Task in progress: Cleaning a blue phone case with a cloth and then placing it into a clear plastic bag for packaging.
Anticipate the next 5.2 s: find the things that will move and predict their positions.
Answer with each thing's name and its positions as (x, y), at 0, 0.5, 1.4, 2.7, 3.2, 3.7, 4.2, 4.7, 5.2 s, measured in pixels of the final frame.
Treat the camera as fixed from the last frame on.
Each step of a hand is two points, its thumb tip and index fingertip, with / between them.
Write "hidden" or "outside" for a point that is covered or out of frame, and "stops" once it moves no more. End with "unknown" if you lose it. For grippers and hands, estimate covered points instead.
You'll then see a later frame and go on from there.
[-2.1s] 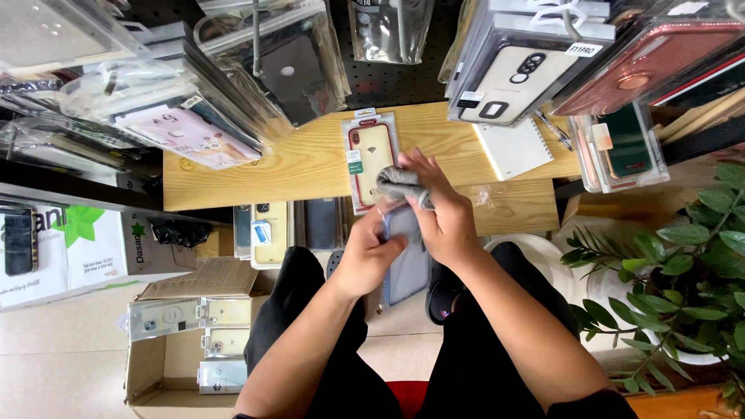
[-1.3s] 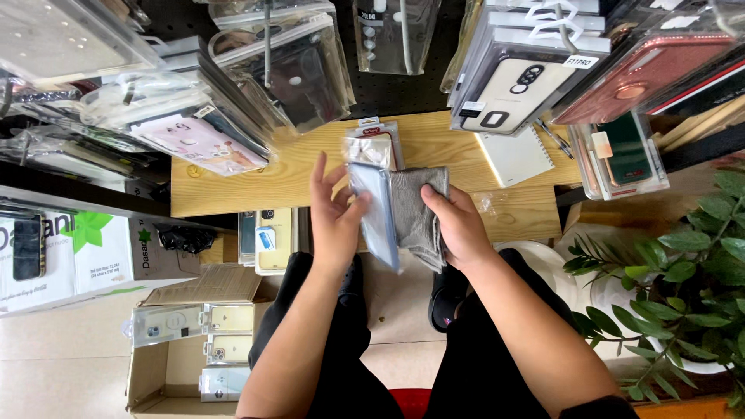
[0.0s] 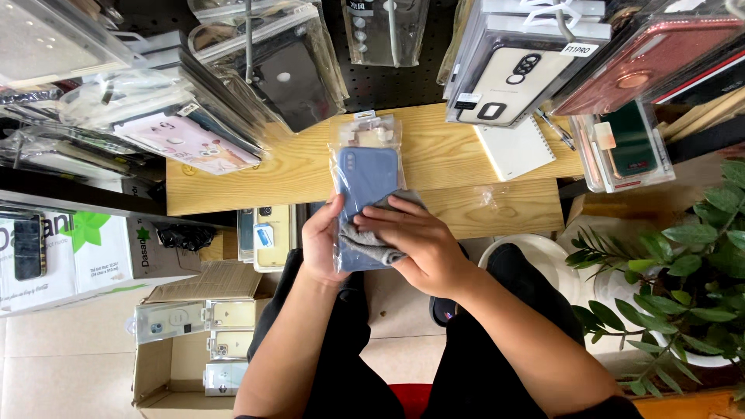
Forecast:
gray cleaning cloth: (375, 236) (359, 245) (428, 172) (414, 192) (425, 187) (424, 172) (430, 172) (441, 165) (435, 183)
darker blue phone case in clear wrapper: (368, 200) (373, 201) (371, 168) (354, 173) (353, 160) stops
light blue silicone phone case: (321, 224) (321, 224) (321, 224) (321, 224) (321, 224) (321, 224) (332, 217) (389, 267) (371, 179)
clear plastic bag with white header: (321, 224) (321, 224) (321, 224) (321, 224) (321, 224) (321, 224) (332, 216) (393, 260) (375, 164)
left hand: (340, 195)/(361, 171) (327, 192)/(375, 181) (355, 166)/(331, 144) (352, 190)/(341, 166) (368, 258)/(348, 266) (339, 237)/(317, 233) (337, 227)/(329, 234) (388, 299)/(360, 250) (401, 223)/(336, 172)
right hand: (375, 247)/(358, 228) (361, 244)/(350, 233) (435, 169)/(432, 175) (416, 173)/(412, 171) (436, 151)/(434, 164) (429, 145)/(428, 155) (432, 140)/(434, 160) (438, 138)/(451, 163) (431, 153)/(442, 171)

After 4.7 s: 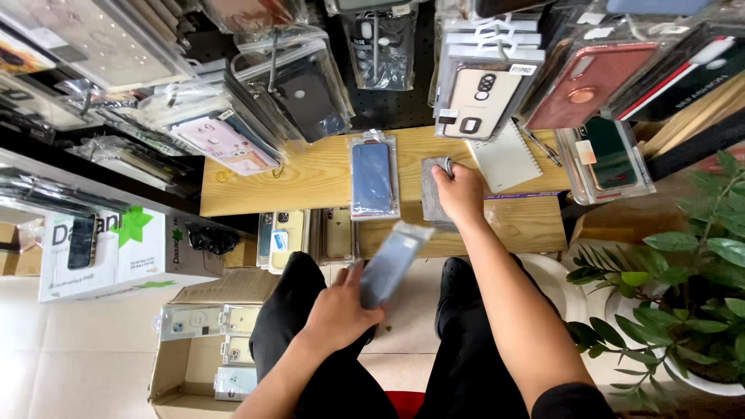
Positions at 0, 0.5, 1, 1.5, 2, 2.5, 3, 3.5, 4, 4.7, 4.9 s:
gray cleaning cloth: (436, 190) (431, 205) (432, 199) (435, 196) (424, 187) stops
light blue silicone phone case: (389, 268) (385, 178) (400, 184) (378, 198) (374, 195) (355, 198) (350, 205) (352, 207) (352, 205) (341, 205) (345, 205)
clear plastic bag with white header: (392, 262) (388, 166) (402, 173) (379, 183) (371, 184) (349, 185) (342, 194) (345, 200) (346, 196) (334, 195) (337, 195)
white foam insert: hidden hidden hidden (377, 198) (374, 195) (354, 198) (349, 204) (351, 207) (351, 205) (340, 205) (344, 205)
left hand: (382, 308)/(359, 261) (400, 234)/(346, 184) (397, 253)/(377, 191) (340, 247)/(400, 206) (370, 247)/(391, 198) (361, 213)/(375, 190) (366, 217)/(360, 226) (368, 220)/(359, 231) (382, 217)/(366, 225) (368, 202)/(350, 215) (371, 207)/(355, 218)
right hand: (435, 166)/(445, 188) (428, 178)/(437, 195) (434, 175)/(437, 173) (433, 183)/(437, 168) (415, 199)/(411, 184) (389, 231)/(392, 214) (394, 219)/(397, 210) (396, 219)/(397, 220) (401, 225)/(402, 205) (393, 234)/(384, 216) (391, 227)/(394, 197)

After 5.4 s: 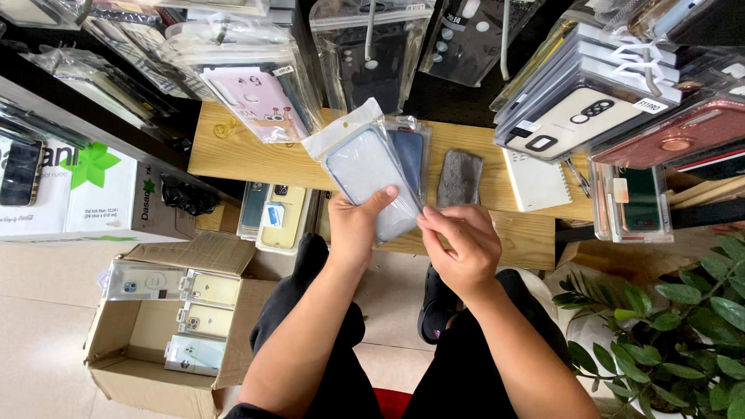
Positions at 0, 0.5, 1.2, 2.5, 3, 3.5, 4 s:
light blue silicone phone case: (371, 184) (363, 182) (376, 184) (379, 182) (349, 175) (348, 174) (353, 177)
clear plastic bag with white header: (364, 172) (355, 172) (367, 173) (369, 171) (341, 168) (341, 166) (346, 170)
white foam insert: (371, 184) (363, 182) (376, 184) (379, 182) (349, 175) (348, 174) (353, 177)
left hand: (402, 183)/(387, 186) (389, 174)/(376, 176) (401, 197)/(386, 196) (402, 196)/(389, 195) (366, 159)/(357, 165) (361, 157)/(350, 163) (359, 162)/(351, 169)
right hand: (427, 216)/(424, 211) (414, 228)/(411, 218) (416, 220)/(415, 214) (404, 223)/(404, 226) (397, 239)/(399, 246) (394, 237)/(394, 222) (404, 241)/(396, 228)

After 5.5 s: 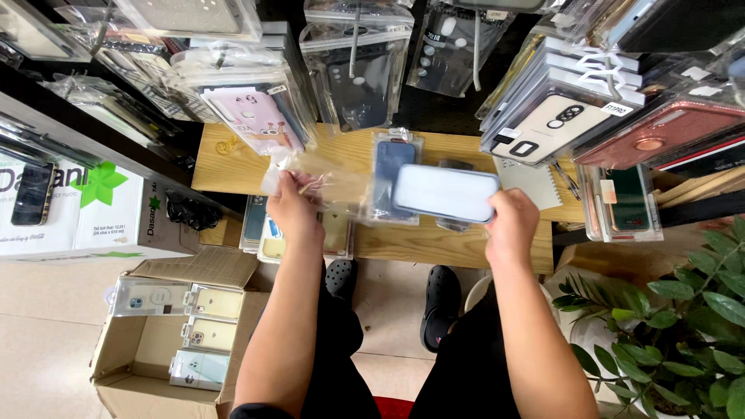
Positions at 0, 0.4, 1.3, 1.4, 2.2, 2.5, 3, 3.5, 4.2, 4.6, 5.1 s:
light blue silicone phone case: (446, 193) (440, 188) (436, 169) (436, 167) (408, 175) (405, 180) (402, 201) (417, 188) (422, 186) (425, 184) (427, 193)
clear plastic bag with white header: (320, 186) (342, 194) (352, 167) (355, 166) (368, 167) (368, 167) (368, 167) (368, 167) (368, 167) (360, 167) (335, 182)
white foam insert: (446, 193) (440, 188) (436, 170) (435, 168) (420, 174) (434, 173) (429, 163) (368, 167) (342, 164) (336, 167) (335, 172)
left hand: (283, 174)/(297, 178) (329, 158)/(309, 161) (359, 175)/(357, 155) (364, 173)/(362, 157) (401, 188)/(408, 183) (397, 189)/(399, 183) (389, 179)/(392, 184) (368, 166)/(375, 168) (361, 194)/(343, 161) (377, 168)/(368, 157) (399, 187)/(416, 184)
right hand: (490, 202)/(495, 203) (485, 194)/(491, 200) (467, 194)/(473, 180) (466, 195)/(473, 179) (411, 214)/(442, 176) (450, 199)/(441, 192) (441, 189)/(432, 188) (431, 199)/(432, 196) (432, 198)/(435, 190) (437, 197)/(438, 187) (437, 211)/(447, 206)

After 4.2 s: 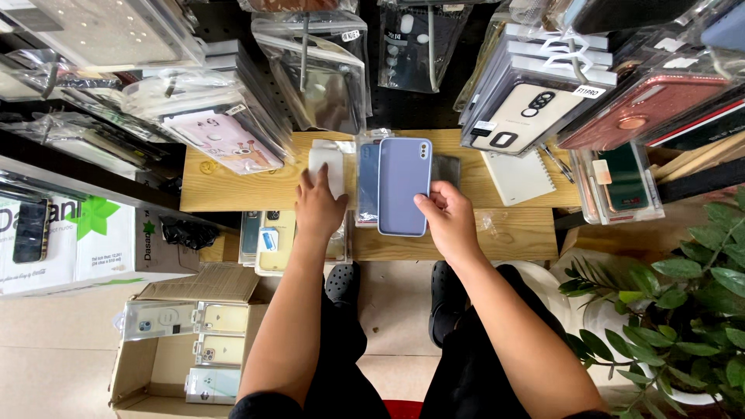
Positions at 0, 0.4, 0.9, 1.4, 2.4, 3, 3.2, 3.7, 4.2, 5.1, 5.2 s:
gray cleaning cloth: (446, 171) (446, 171) (446, 171) (446, 171) (446, 171) (446, 171) (446, 171) (446, 171) (442, 189) (451, 213) (445, 216)
light blue silicone phone case: (404, 186) (407, 183) (406, 194) (405, 203) (382, 225) (389, 251) (385, 248) (345, 224) (349, 251) (371, 232) (374, 229)
clear plastic bag with white header: (329, 175) (329, 177) (317, 190) stops
left hand: (346, 199)/(324, 167) (356, 172)/(347, 161) (377, 190)/(395, 186) (392, 197)/(387, 207) (349, 209)/(392, 203) (356, 230)/(404, 221) (351, 232)/(399, 223) (306, 196)/(363, 182) (307, 226)/(376, 222) (335, 208)/(390, 204) (342, 209)/(391, 203)
right hand: (416, 197)/(418, 188) (419, 195)/(421, 185) (418, 211)/(428, 205) (421, 205)/(431, 211) (386, 245)/(407, 193) (374, 294)/(362, 242) (392, 266)/(380, 222) (385, 265)/(375, 249) (453, 200)/(475, 194) (464, 192)/(461, 185) (454, 206)/(450, 200)

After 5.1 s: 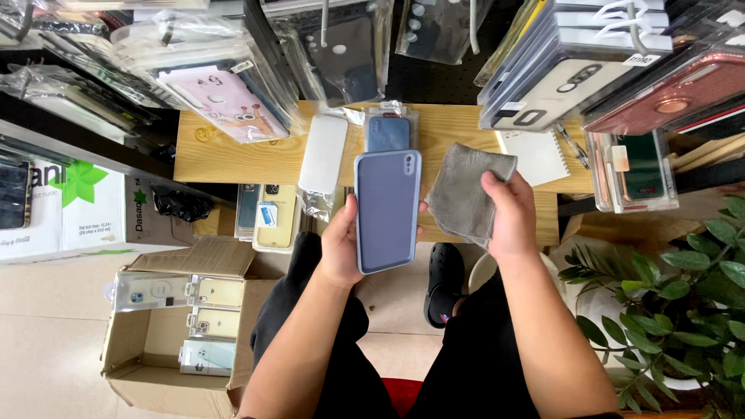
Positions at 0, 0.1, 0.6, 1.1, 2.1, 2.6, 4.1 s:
gray cleaning cloth: (468, 193) (462, 196) (436, 215) (453, 195) (441, 210) (406, 239) (380, 267)
light blue silicone phone case: (387, 211) (388, 207) (392, 218) (414, 225) (412, 226) (407, 222) (368, 208)
left hand: (350, 183)/(407, 181) (355, 184)/(405, 181) (367, 206)/(390, 183) (396, 211)/(417, 179) (392, 205)/(425, 180) (374, 188)/(434, 187) (339, 220)/(359, 168)
right hand: (483, 172)/(481, 165) (472, 186)/(468, 179) (440, 206)/(440, 198) (448, 182)/(471, 184) (443, 207)/(451, 207) (413, 241)/(412, 245) (390, 256)/(375, 268)

